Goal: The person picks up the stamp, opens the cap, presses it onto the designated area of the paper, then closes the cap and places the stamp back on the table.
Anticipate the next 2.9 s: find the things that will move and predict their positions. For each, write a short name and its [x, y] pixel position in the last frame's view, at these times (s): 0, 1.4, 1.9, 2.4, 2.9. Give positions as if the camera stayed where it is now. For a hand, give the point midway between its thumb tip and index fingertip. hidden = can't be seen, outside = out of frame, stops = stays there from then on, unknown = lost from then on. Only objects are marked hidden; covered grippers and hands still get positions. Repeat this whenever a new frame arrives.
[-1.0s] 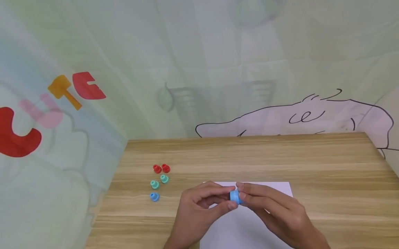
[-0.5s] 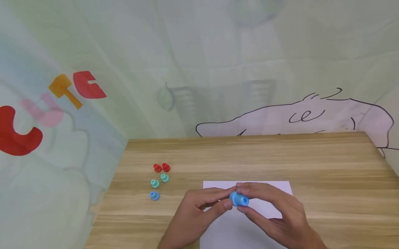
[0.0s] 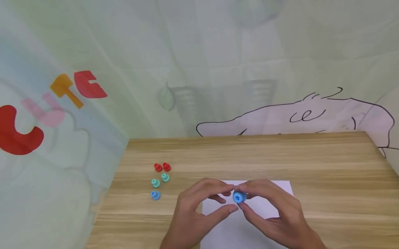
small blue stamp: [239, 197] [188, 187] [170, 189] [169, 191] hidden
left hand: [226, 195] [179, 187] [163, 186] [161, 188] unknown
right hand: [233, 199] [250, 179] [260, 172] [265, 167] unknown

